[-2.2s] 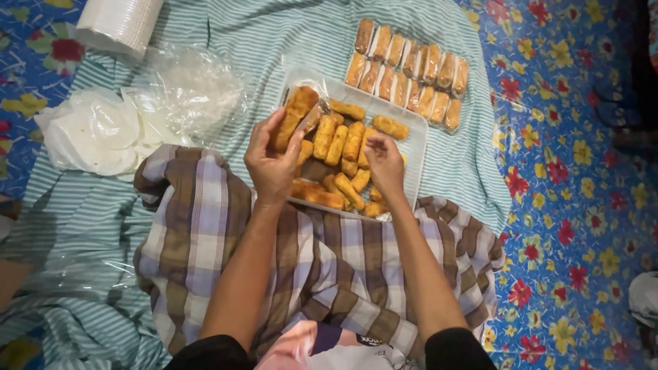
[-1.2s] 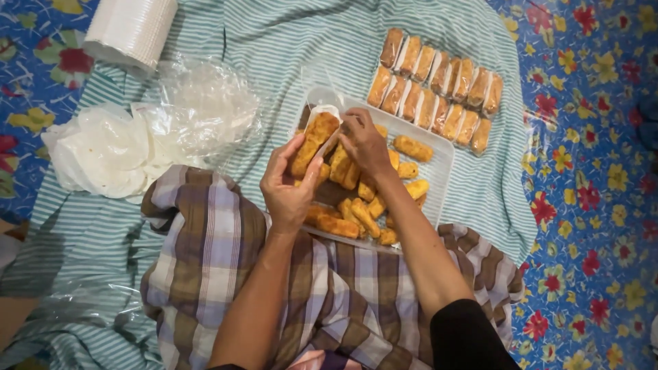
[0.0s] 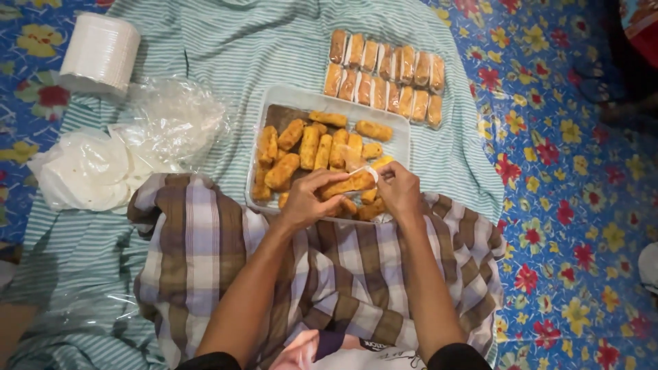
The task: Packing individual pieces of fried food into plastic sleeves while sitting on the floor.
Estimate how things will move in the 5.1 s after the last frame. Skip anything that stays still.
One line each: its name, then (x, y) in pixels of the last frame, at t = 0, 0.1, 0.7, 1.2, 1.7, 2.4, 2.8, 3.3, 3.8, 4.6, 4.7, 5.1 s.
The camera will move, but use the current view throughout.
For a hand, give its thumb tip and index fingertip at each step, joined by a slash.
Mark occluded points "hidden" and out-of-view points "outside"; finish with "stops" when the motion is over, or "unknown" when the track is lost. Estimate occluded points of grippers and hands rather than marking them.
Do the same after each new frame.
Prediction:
fried roll on a white paper tray: (349, 184) (347, 185) (346, 187) (345, 181) (348, 177) (357, 181) (359, 183) (355, 183) (374, 181) (378, 179) (377, 183) (355, 223)
clear plastic sleeve: (362, 159) (363, 159) (380, 164) (398, 163) (399, 155) (413, 169) (408, 164) (398, 168) (406, 173) (400, 172) (396, 172) (359, 195)
left hand: (345, 199)/(349, 176) (344, 200)/(348, 178) (339, 201)/(347, 182) (343, 193)/(348, 173) (348, 191)/(348, 171) (352, 195)/(352, 175) (355, 196)/(355, 175) (357, 194)/(355, 171) (357, 200)/(355, 174) (363, 202)/(361, 177) (367, 208)/(363, 182) (340, 174)/(343, 186)
right hand: (378, 180)/(380, 176) (378, 179)/(380, 177) (372, 180)/(378, 183) (365, 178)/(371, 180) (363, 172)/(371, 175) (400, 169)/(412, 149) (394, 167)/(395, 148) (375, 170)/(375, 155) (393, 169)/(392, 156) (409, 168)/(394, 154) (398, 165)/(390, 156) (355, 205)/(344, 196)

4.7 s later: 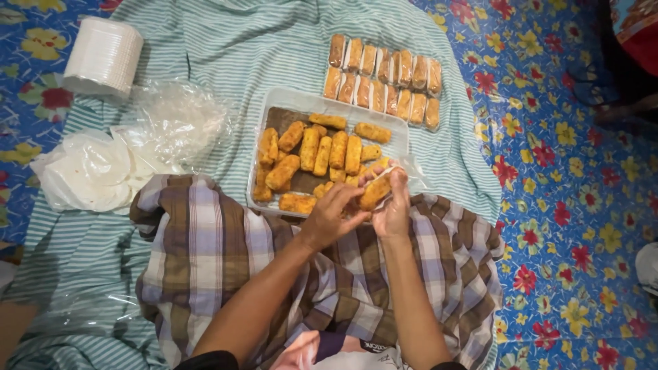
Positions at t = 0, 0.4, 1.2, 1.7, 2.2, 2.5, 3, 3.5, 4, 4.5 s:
fried roll on a white paper tray: (378, 189) (357, 229) (346, 243) (379, 197) (379, 195) (380, 194) (383, 198) (381, 195) stops
clear plastic sleeve: (397, 178) (361, 201) (341, 211) (402, 176) (398, 179) (399, 177) (400, 184) (389, 186) (385, 185) (383, 190)
left hand: (369, 214)/(364, 188) (342, 180)/(345, 192) (325, 170)/(330, 173) (370, 224)/(355, 182) (370, 218)/(365, 192) (370, 218)/(366, 193) (373, 222)/(372, 197) (366, 214)/(364, 191) (368, 216)/(369, 192) (371, 219)/(374, 198)
right hand: (399, 171)/(392, 162) (357, 211)/(346, 202) (341, 234)/(330, 224) (387, 183)/(384, 173) (384, 187)/(375, 182) (420, 183)/(387, 170) (401, 178)/(396, 169) (383, 184)/(377, 179) (373, 189)/(366, 181) (397, 176)/(391, 172)

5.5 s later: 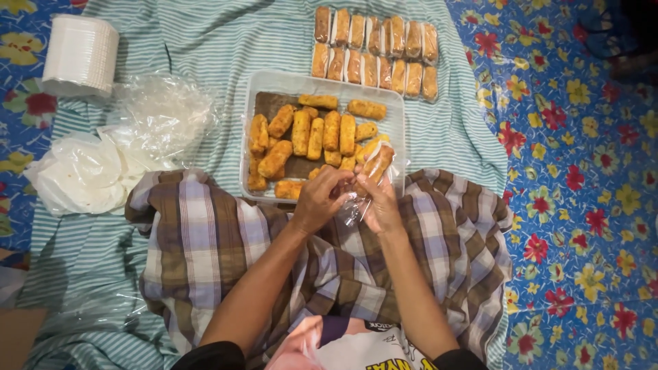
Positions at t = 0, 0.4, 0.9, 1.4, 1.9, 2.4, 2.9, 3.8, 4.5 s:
fried roll on a white paper tray: (374, 169) (375, 169) (378, 172) (361, 197) (357, 208) (353, 211) (352, 205) stops
clear plastic sleeve: (367, 185) (367, 185) (373, 182) (361, 197) (359, 211) stops
left hand: (356, 192)/(354, 173) (358, 191)/(351, 177) (364, 212)/(360, 184) (355, 191)/(345, 166) (349, 185)/(347, 171) (346, 189)/(344, 187) (338, 182)/(335, 184) (335, 184)/(326, 188) (331, 183)/(329, 177)
right hand: (361, 176)/(366, 164) (356, 178)/(362, 166) (374, 177)/(370, 173) (382, 195)/(353, 193) (370, 204)/(348, 202) (362, 205)/(351, 197) (367, 201)/(369, 203) (366, 197)/(377, 207) (364, 202)/(375, 209)

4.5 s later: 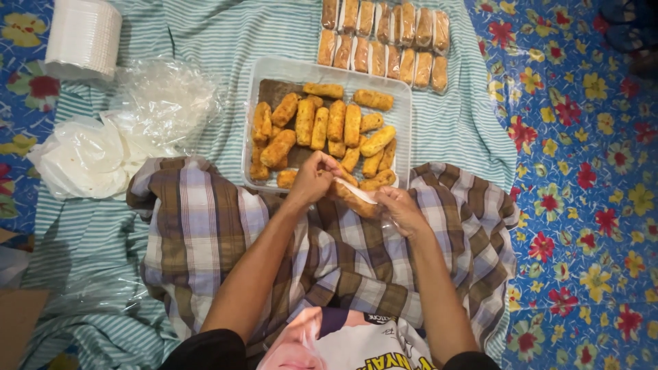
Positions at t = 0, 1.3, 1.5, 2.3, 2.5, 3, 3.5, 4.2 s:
fried roll on a white paper tray: (356, 198) (353, 181) (352, 180) (358, 189) (357, 189) (355, 196) (366, 190) (399, 175)
clear plastic sleeve: (361, 201) (359, 188) (358, 187) (359, 193) (359, 196) (356, 200) (365, 194) (391, 182)
left hand: (338, 174)/(336, 168) (347, 195)/(347, 164) (346, 192)/(345, 162) (351, 200)/(354, 171) (352, 201)/(356, 175) (347, 180)/(353, 169) (342, 166)/(344, 159) (348, 174)/(346, 173)
right hand: (371, 195)/(382, 202) (381, 181)/(374, 191) (377, 177)/(371, 196) (371, 188)/(363, 169) (354, 205)/(351, 180) (352, 208)/(344, 190) (372, 189)/(359, 186) (401, 189)/(393, 166)

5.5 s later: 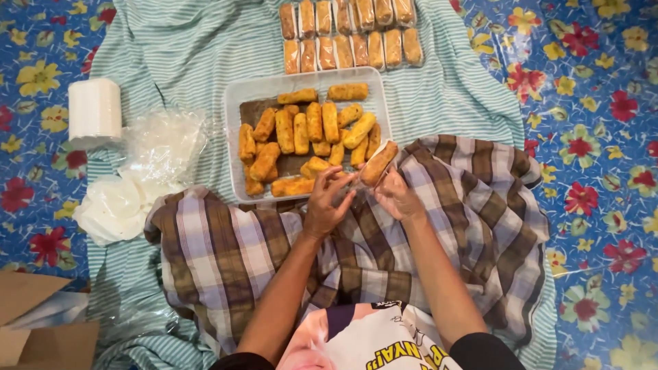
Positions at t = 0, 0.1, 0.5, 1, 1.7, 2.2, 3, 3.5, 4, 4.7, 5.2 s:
left hand: (356, 190)/(355, 173) (355, 189)/(356, 175) (353, 186)/(354, 180) (354, 189)/(356, 176) (360, 193)/(364, 190) (363, 195)/(365, 190) (353, 194)/(349, 196) (355, 197)/(348, 191) (353, 194)/(349, 192) (355, 192)/(353, 186) (355, 194)/(354, 192)
right hand: (376, 191)/(379, 158) (374, 191)/(378, 159) (367, 192)/(375, 162) (363, 195)/(373, 161) (361, 194)/(375, 165) (362, 190)/(379, 163) (362, 190)/(380, 162) (362, 191)/(380, 163) (360, 191)/(381, 163) stops

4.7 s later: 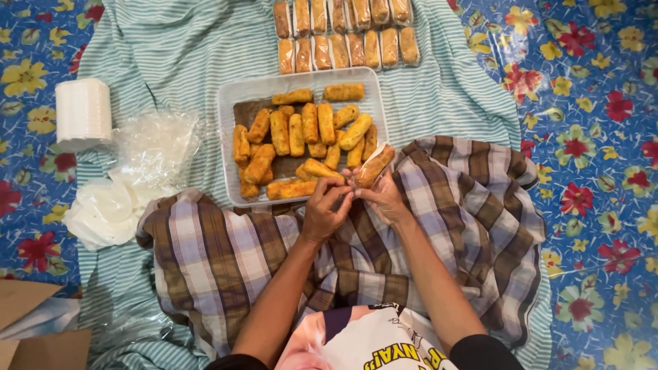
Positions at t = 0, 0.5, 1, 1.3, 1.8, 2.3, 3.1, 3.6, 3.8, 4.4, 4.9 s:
fried roll on a white paper tray: (375, 166) (377, 165) (381, 165) (383, 165) (377, 164) (376, 167) (369, 171) (367, 173) (366, 173) (365, 175) (354, 177)
clear plastic sleeve: (372, 171) (373, 169) (376, 169) (377, 170) (375, 168) (375, 169) (368, 173) (366, 174) (365, 174) (364, 176) (354, 179)
left hand: (353, 193)/(352, 187) (353, 195)/(353, 193) (360, 200)/(358, 197) (362, 203)/(356, 203) (358, 200)/(354, 190) (359, 210)/(352, 205) (358, 204)/(355, 198) (355, 198)/(352, 199) (353, 195)/(345, 201) (352, 201)/(355, 201) (350, 200)/(353, 198)
right hand: (354, 194)/(375, 164) (354, 191)/(377, 163) (355, 190)/(379, 164) (357, 188)/(379, 163) (353, 193)/(372, 166) (356, 194)/(372, 167) (374, 177)/(361, 170) (374, 173)/(359, 169) (373, 174)/(359, 167) (370, 177)/(355, 171) (358, 187)/(350, 168)

